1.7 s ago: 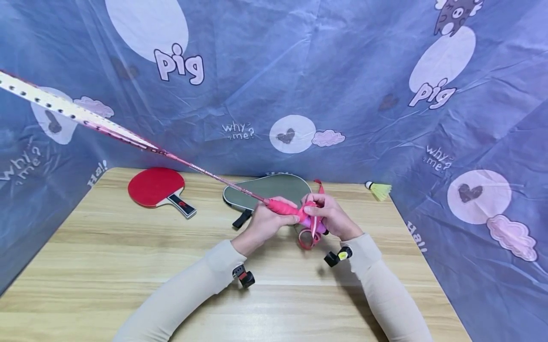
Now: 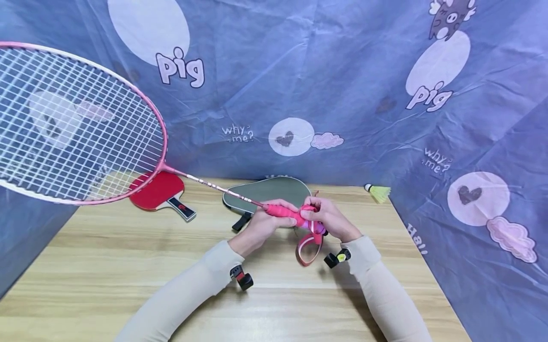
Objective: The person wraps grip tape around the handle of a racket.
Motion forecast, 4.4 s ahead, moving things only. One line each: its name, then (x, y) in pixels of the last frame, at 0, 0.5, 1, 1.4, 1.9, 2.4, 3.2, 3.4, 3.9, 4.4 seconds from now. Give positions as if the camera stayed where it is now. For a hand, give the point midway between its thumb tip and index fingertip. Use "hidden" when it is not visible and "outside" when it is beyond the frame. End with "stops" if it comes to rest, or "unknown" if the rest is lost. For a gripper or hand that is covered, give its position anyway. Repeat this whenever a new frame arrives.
pink and white badminton racket: (163, 166) (161, 171) (161, 165) (162, 161) (162, 159) (155, 165) (149, 170) (154, 166) (145, 169) (152, 162)

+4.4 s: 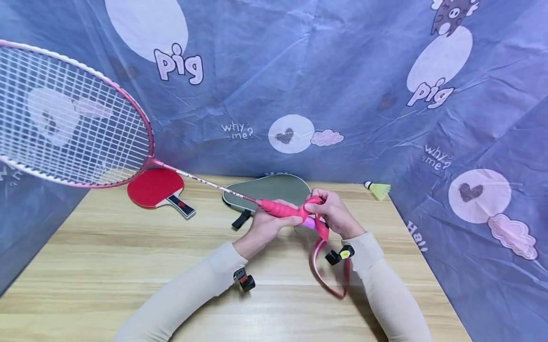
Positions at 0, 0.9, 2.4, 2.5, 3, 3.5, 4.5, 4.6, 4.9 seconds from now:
pink and white badminton racket: (152, 160) (151, 159) (147, 176) (147, 176) (145, 169) (137, 188) (139, 173) (137, 175) (133, 184)

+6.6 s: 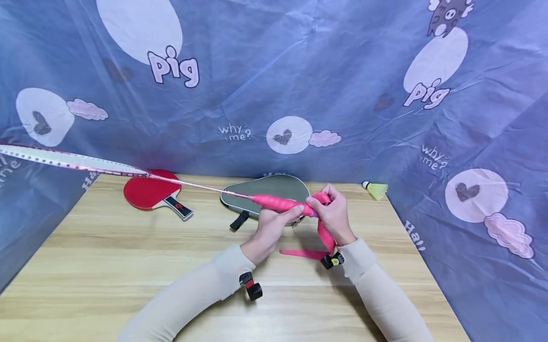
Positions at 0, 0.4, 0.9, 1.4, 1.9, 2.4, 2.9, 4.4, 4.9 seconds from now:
pink and white badminton racket: (147, 175) (148, 183) (154, 179) (148, 190) (146, 179) (150, 186) (150, 171) (163, 138) (159, 133)
pink grip tape: (319, 202) (317, 204) (321, 208) (321, 206) (321, 203) (323, 206) (323, 207) (319, 212) (318, 214)
left hand: (307, 206) (308, 212) (310, 220) (310, 218) (307, 204) (309, 211) (311, 216) (306, 215) (306, 215)
right hand: (320, 202) (319, 206) (322, 210) (320, 205) (321, 200) (324, 206) (326, 206) (319, 210) (316, 218)

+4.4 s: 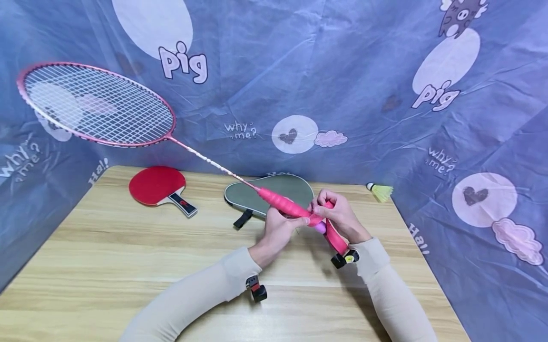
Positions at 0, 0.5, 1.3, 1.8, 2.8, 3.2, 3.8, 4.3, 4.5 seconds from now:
pink and white badminton racket: (170, 136) (165, 131) (163, 128) (139, 154) (154, 158) (153, 164) (163, 151) (157, 176) (158, 180)
pink grip tape: (325, 213) (323, 215) (323, 211) (322, 208) (330, 210) (330, 212) (332, 207) (340, 207) (340, 207)
left hand: (311, 215) (311, 216) (311, 213) (307, 210) (319, 220) (318, 222) (316, 205) (314, 207) (314, 209)
right hand: (324, 211) (321, 219) (325, 214) (321, 207) (336, 214) (335, 215) (336, 209) (343, 208) (342, 208)

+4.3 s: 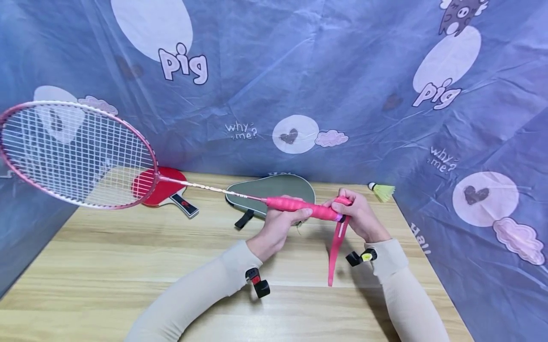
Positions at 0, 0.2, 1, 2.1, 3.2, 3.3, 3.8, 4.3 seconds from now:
pink and white badminton racket: (158, 177) (159, 181) (162, 180) (171, 167) (174, 183) (175, 180) (171, 182) (172, 176)
pink grip tape: (340, 206) (340, 206) (341, 207) (346, 212) (353, 209) (354, 210) (352, 211) (348, 209)
right hand: (343, 208) (341, 208) (343, 209) (346, 218) (356, 212) (357, 214) (354, 215) (349, 212)

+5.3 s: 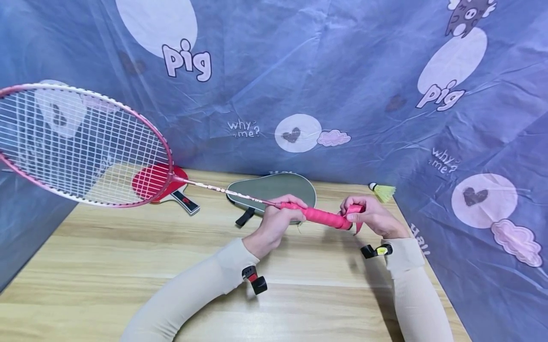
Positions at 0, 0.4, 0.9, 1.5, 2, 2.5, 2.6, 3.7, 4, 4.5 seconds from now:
left hand: (313, 214) (309, 218) (314, 204) (318, 214) (311, 203) (313, 207) (314, 208) (309, 200) (312, 203) (310, 210)
right hand: (354, 219) (355, 214) (353, 215) (360, 217) (354, 216) (357, 216) (357, 216) (353, 210) (353, 206) (352, 203)

